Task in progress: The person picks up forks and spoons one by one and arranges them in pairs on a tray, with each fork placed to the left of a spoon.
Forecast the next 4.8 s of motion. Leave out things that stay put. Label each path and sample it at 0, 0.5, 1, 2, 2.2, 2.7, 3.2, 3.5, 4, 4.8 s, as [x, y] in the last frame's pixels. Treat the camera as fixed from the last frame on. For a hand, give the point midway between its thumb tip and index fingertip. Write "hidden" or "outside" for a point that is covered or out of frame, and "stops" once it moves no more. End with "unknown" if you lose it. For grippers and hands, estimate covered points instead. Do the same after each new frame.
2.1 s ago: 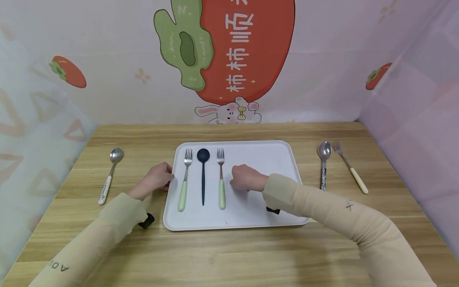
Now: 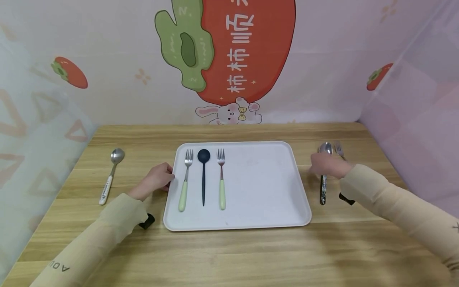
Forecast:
metal spoon with black marbled handle: [323, 177] [323, 177] [324, 173] [322, 174] [319, 175] [308, 174] [295, 176] [288, 177] [275, 179] [257, 181]

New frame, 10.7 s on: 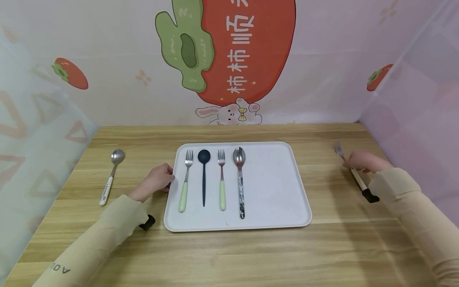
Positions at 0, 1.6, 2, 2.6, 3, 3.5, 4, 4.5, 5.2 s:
fork with pale yellow handle: [352, 169] [342, 172] [331, 173] [319, 173] [308, 172] [295, 176] [280, 179] [272, 181] [264, 178]
right hand: [346, 166] [339, 174] [327, 171] [312, 171] [303, 172] [290, 176] [278, 179] [268, 180] [261, 179]

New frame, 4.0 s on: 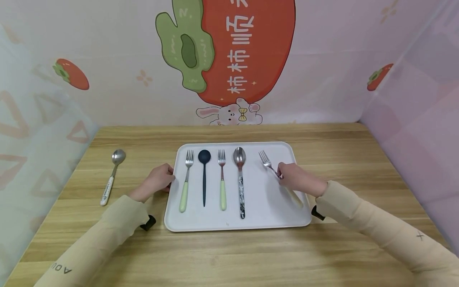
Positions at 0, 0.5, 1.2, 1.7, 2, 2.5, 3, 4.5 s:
fork with pale yellow handle: [280, 179] [272, 181] [264, 178] stops
left hand: [169, 176] [169, 176] [170, 176] [169, 176] [169, 176] [170, 176] [170, 176] [141, 161]
right hand: [279, 179] [269, 180] [261, 179] [259, 179] [258, 179] [256, 178] [260, 176] [295, 172]

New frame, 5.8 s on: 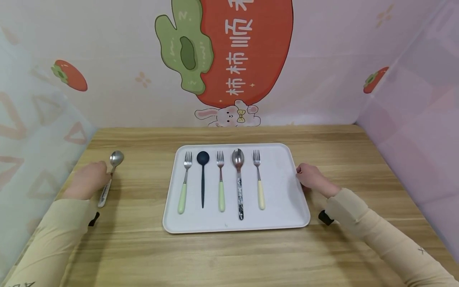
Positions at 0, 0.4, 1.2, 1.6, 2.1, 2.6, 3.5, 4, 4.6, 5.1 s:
round metal spoon with white handle: [110, 179] [109, 180] [111, 180] [114, 181] [136, 177] [155, 176] [171, 178] [189, 182] [213, 184] [227, 183]
left hand: [101, 178] [101, 180] [107, 181] [114, 184] [134, 178] [152, 179] [167, 182] [185, 185] [208, 187] [225, 186]

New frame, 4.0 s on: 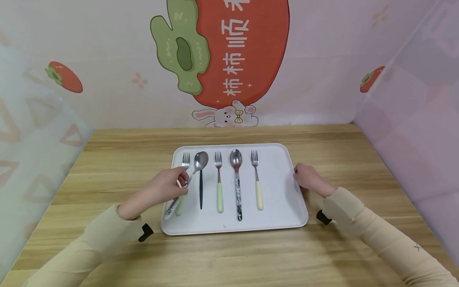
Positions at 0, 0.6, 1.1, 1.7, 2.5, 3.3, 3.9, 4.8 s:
round metal spoon with white handle: [186, 184] [210, 186] [225, 184] [236, 183] [252, 179] [272, 177] stops
left hand: [183, 187] [206, 188] [223, 187] [234, 184] [250, 179] [271, 178] stops

